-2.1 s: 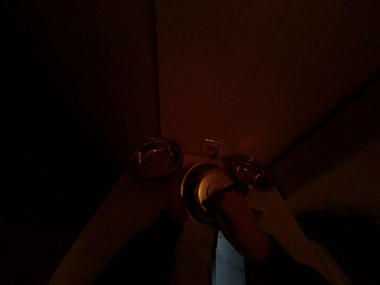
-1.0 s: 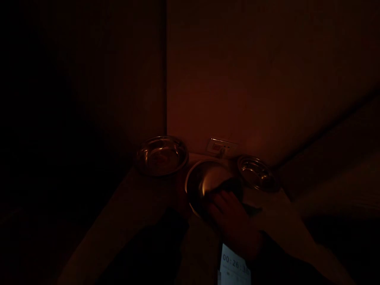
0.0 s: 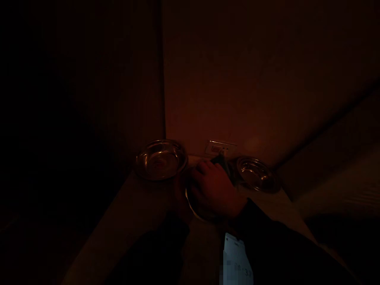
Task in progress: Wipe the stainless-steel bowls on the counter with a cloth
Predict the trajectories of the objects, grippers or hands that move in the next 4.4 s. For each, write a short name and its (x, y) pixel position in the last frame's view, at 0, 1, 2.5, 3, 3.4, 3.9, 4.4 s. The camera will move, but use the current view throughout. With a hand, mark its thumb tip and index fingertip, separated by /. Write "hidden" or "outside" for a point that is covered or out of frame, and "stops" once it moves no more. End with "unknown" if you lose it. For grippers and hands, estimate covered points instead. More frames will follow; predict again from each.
dark green cloth: (221, 169) (234, 199) (224, 200) (219, 197) (219, 196) (219, 196) (224, 183)
right hand: (192, 183)/(193, 179) (236, 196)/(231, 191) (220, 205)/(216, 199) (219, 200)/(215, 197) (221, 197)/(218, 194) (220, 200)/(215, 195) (225, 180)/(225, 181)

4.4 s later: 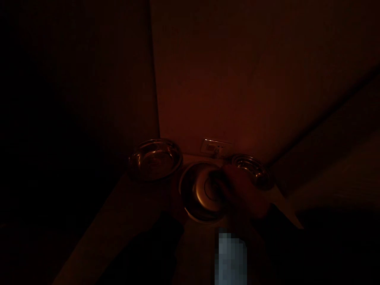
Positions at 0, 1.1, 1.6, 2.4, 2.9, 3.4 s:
dark green cloth: (218, 181) (211, 185) (220, 199) (218, 173) (219, 183) (191, 167)
right hand: (219, 178)/(219, 179) (209, 182)/(208, 181) (222, 200)/(217, 197) (214, 162)/(215, 164) (184, 199)/(182, 199) (189, 166)/(189, 165)

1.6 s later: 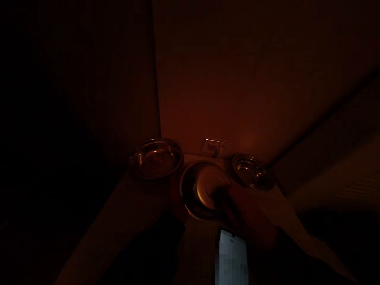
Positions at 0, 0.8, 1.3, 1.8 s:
dark green cloth: (221, 199) (219, 173) (219, 183) (191, 167)
right hand: (222, 200)/(218, 197) (215, 162)/(216, 164) (185, 198)/(183, 198) (190, 166)/(190, 165)

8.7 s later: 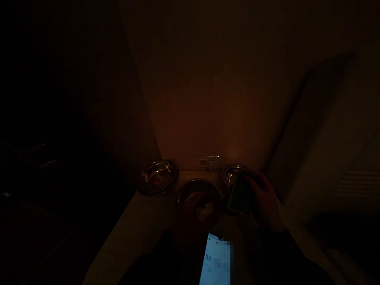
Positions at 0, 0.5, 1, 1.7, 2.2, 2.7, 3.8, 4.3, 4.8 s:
deep stainless-steel bowl: (199, 204) (195, 201) (195, 201) (195, 201) (195, 201) (193, 200) (199, 207) (194, 200) (197, 201)
dark green cloth: (240, 195) (206, 162) (204, 165) (207, 168) (207, 167) (214, 163) (214, 175) (209, 174) (194, 197)
right hand: (245, 175)/(243, 171) (217, 150)/(216, 151) (212, 150)/(213, 156) (211, 164)/(213, 149) (212, 158)/(211, 149) (221, 158)/(221, 152) (219, 173)/(214, 165) (214, 173)/(207, 164) (198, 209)/(189, 200)

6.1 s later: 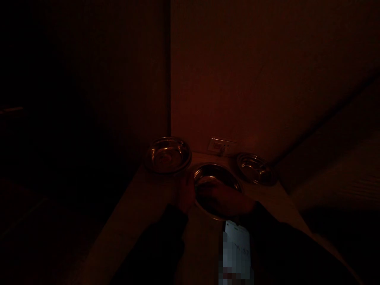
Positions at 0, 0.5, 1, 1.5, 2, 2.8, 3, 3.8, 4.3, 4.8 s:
dark green cloth: (208, 195) (204, 193) (208, 196) (205, 190) (205, 193) (216, 200) (215, 199) (210, 197) (207, 189) (239, 166)
right hand: (206, 200)/(195, 197) (205, 189)/(201, 189) (207, 205)/(197, 202) (205, 193)/(197, 190) (206, 193)/(198, 192) (217, 203)/(210, 205) unknown

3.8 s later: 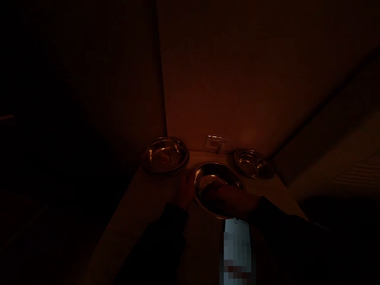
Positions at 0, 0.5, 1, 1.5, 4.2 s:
dark green cloth: (209, 194) (206, 187) (236, 162) (221, 178) (207, 193)
right hand: (213, 203)/(203, 205) (206, 187)/(196, 185) (241, 162)/(229, 154) (226, 181)/(213, 171) (214, 203)/(202, 189)

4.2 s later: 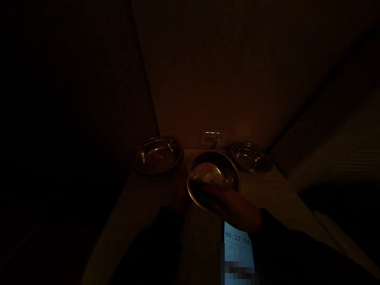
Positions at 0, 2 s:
left hand: (188, 165)/(202, 168) (182, 170)/(191, 169)
right hand: (211, 202)/(197, 188) (204, 213)/(194, 204)

